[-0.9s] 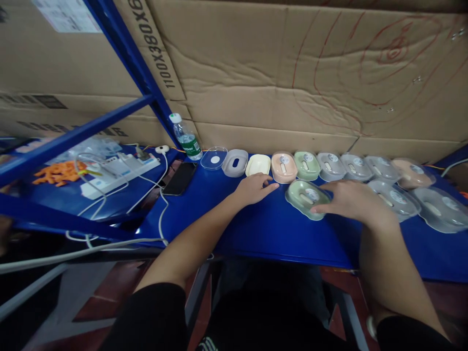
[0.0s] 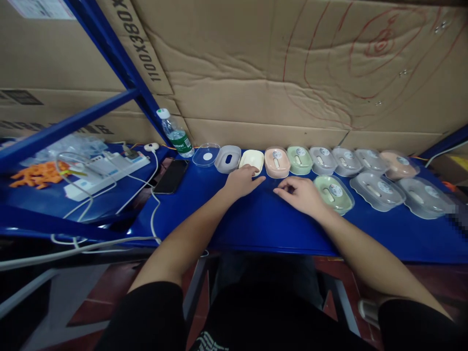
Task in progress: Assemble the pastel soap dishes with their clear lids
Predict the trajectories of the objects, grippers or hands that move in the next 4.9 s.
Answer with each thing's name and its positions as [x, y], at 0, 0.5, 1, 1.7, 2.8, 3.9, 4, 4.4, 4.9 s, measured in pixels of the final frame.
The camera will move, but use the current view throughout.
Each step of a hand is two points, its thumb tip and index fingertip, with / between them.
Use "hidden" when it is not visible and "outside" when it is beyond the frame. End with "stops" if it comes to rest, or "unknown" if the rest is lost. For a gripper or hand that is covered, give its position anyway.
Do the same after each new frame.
cream soap dish base: [252, 160] [251, 162] [252, 164] [251, 168] [271, 191] [272, 199] stops
lavender-gray slotted soap dish tray: [228, 158] [228, 158] [228, 158] [228, 158] [228, 158] [238, 158] [238, 157] [243, 147] [277, 180]
left hand: [263, 178]/[258, 172] [254, 179]/[257, 175] [258, 182]/[257, 180] [256, 184]/[256, 186] [261, 171]/[260, 177] [237, 172]/[234, 166] [237, 171]/[233, 165] [237, 158]/[230, 151] [261, 169]/[252, 180]
right hand: [277, 189]/[281, 191] [308, 159]/[311, 169] [312, 156]/[316, 166] [322, 152]/[325, 161] [281, 187]/[282, 184] [282, 189]/[281, 188] [282, 189]/[281, 188] [281, 188]/[281, 184] [287, 187]/[285, 176]

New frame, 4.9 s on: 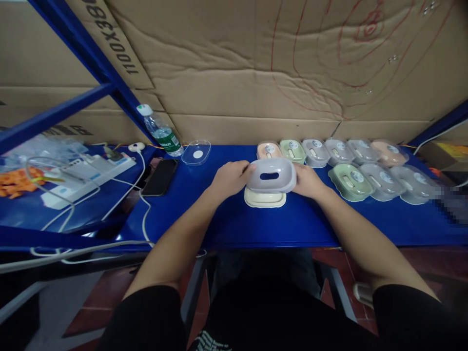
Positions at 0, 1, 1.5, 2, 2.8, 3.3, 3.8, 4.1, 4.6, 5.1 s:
lavender-gray slotted soap dish tray: [270, 175] [266, 193] [266, 194] [266, 194] [265, 196] [275, 188] [292, 190] [319, 186] [325, 183] [325, 183]
clear soap dish lid: [196, 152] [197, 151] [246, 159] [266, 175] [266, 189] [274, 182] [290, 183] [315, 178] [326, 178] [326, 178]
peach slotted soap dish tray: [268, 152] [268, 152] [268, 152] [268, 152] [268, 152] [268, 152] [268, 152] [268, 152] [266, 158] [261, 177]
clear soap dish lid: [269, 149] [269, 149] [269, 149] [269, 149] [269, 149] [269, 149] [269, 149] [269, 149] [267, 153] [260, 168]
left hand: [253, 165]/[245, 177] [216, 161]/[207, 154] [233, 147]/[230, 149] [258, 162]/[256, 160] [263, 180]/[251, 186] [263, 174]/[258, 177] [269, 186]/[267, 180] [267, 190]/[265, 181] [264, 187]/[259, 178] [257, 171]/[250, 158]
right hand: [281, 182]/[278, 171] [273, 187]/[272, 179] [276, 180]/[280, 150] [275, 179]/[274, 157] [274, 185]/[267, 174] [276, 182]/[276, 169] [284, 191]/[279, 177] [303, 181]/[307, 166] [268, 187]/[265, 159] [264, 194]/[258, 173]

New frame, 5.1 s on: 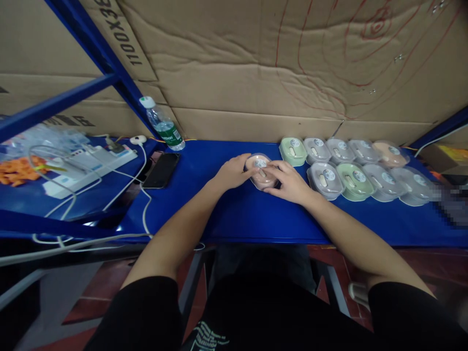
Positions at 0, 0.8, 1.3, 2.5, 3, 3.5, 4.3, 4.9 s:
peach slotted soap dish tray: [262, 174] [263, 173] [263, 172] [262, 165] [263, 161] [233, 135] [224, 147] [215, 150]
clear soap dish lid: [260, 165] [252, 143] [199, 149] [191, 148] stops
cream soap dish base: hidden hidden hidden hidden [260, 179] [257, 174] [257, 170] [246, 161]
left hand: [258, 168]/[251, 154] [231, 142]/[232, 138] [198, 146]/[187, 151] [258, 183]/[250, 146] [255, 176]/[253, 144] [220, 147]/[207, 129] [237, 161]/[233, 151] [250, 175]/[251, 156]
right hand: [264, 191]/[259, 170] [281, 170]/[284, 143] [266, 192]/[262, 169] [269, 181]/[264, 172] [276, 169]/[273, 164] [269, 184]/[266, 162] [266, 183]/[266, 179] [261, 193]/[254, 175]

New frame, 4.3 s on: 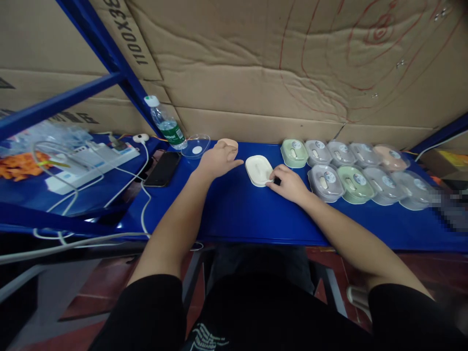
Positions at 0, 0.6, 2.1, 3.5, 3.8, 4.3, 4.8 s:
peach slotted soap dish tray: [227, 147] [216, 151] stops
cream soap dish base: [259, 171] [250, 161] [241, 149] stops
green slotted soap dish tray: [294, 153] [294, 153] [270, 178] [269, 179] [269, 178] [269, 177] [270, 168]
clear soap dish lid: [295, 148] [295, 148] [275, 165] [194, 142] [196, 141] [197, 142] [191, 142]
left hand: [240, 162]/[235, 151] [252, 175]/[253, 157] [260, 166]/[262, 154] [203, 144]/[192, 149] [203, 145]/[191, 147] [203, 144]/[185, 144] [266, 179]/[262, 153]
right hand: [268, 184]/[268, 180] [262, 193]/[256, 176] [283, 176]/[278, 162] [271, 182]/[269, 171] [269, 186]/[268, 172] [268, 197]/[265, 172] [272, 182]/[268, 168]

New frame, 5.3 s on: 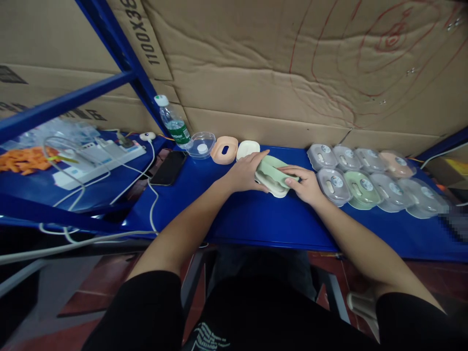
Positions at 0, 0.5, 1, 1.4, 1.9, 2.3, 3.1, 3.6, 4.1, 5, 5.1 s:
lavender-gray slotted soap dish tray: [334, 187] [334, 187] [334, 187] [334, 187] [334, 187] [334, 187] [334, 187] [334, 187] [334, 187] [303, 182] [303, 182]
clear soap dish lid: [336, 182] [336, 182] [336, 182] [336, 182] [336, 182] [336, 182] [336, 182] [336, 182] [336, 182] [302, 177] [302, 177]
green slotted soap dish tray: [276, 172] [285, 164] [280, 151] [225, 136] [225, 145] stops
cream soap dish base: [273, 187] [272, 185] [272, 185] [269, 181] [269, 181] [270, 178] [289, 169] [258, 148] [250, 150] stops
left hand: [270, 190]/[271, 152] [266, 166]/[266, 156] [267, 170]/[261, 163] [229, 148]/[219, 149] [230, 159]/[223, 154] [246, 159]/[243, 152] [272, 181]/[269, 177] [255, 163]/[252, 161] [246, 162]/[252, 162] [259, 171]/[258, 165] [259, 171]/[257, 165]
right hand: [283, 180]/[278, 174] [305, 170]/[298, 157] [308, 159]/[301, 147] [278, 180]/[278, 166] [273, 195]/[270, 176] [274, 193]/[271, 178] [313, 155]/[306, 156] [285, 170]/[288, 158] [281, 175]/[281, 165] [284, 181]/[285, 163] [285, 181]/[287, 162]

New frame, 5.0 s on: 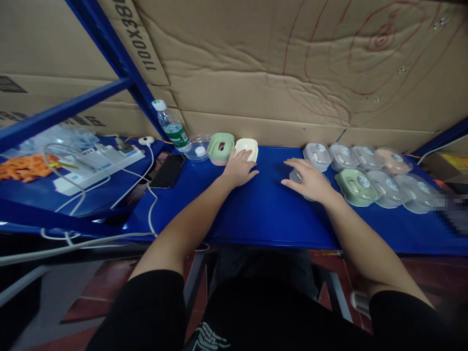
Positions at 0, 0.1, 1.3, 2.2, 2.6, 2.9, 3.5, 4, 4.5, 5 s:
lavender-gray slotted soap dish tray: [301, 181] [300, 181] [289, 184] [287, 184] [286, 186] [281, 180] [298, 162] [304, 185] [215, 113] [220, 139]
clear soap dish lid: [299, 175] [299, 175] [249, 121] [198, 146] [193, 145] stops
left hand: [257, 172]/[256, 166] [257, 172]/[256, 166] [240, 147]/[241, 144] [205, 155]/[201, 150] [227, 141]/[226, 137] [280, 194]/[279, 164] [272, 190]/[272, 153] [275, 183]/[280, 182] [223, 140]/[218, 139] [227, 148]/[218, 147]
right hand: [282, 181]/[282, 163] [283, 180]/[285, 161] [295, 165]/[316, 136] [281, 179]/[285, 162] [279, 198]/[277, 170] [277, 196]/[275, 167] [292, 176]/[297, 146] [307, 156]/[279, 180] [282, 186]/[279, 173] [280, 197]/[277, 181]

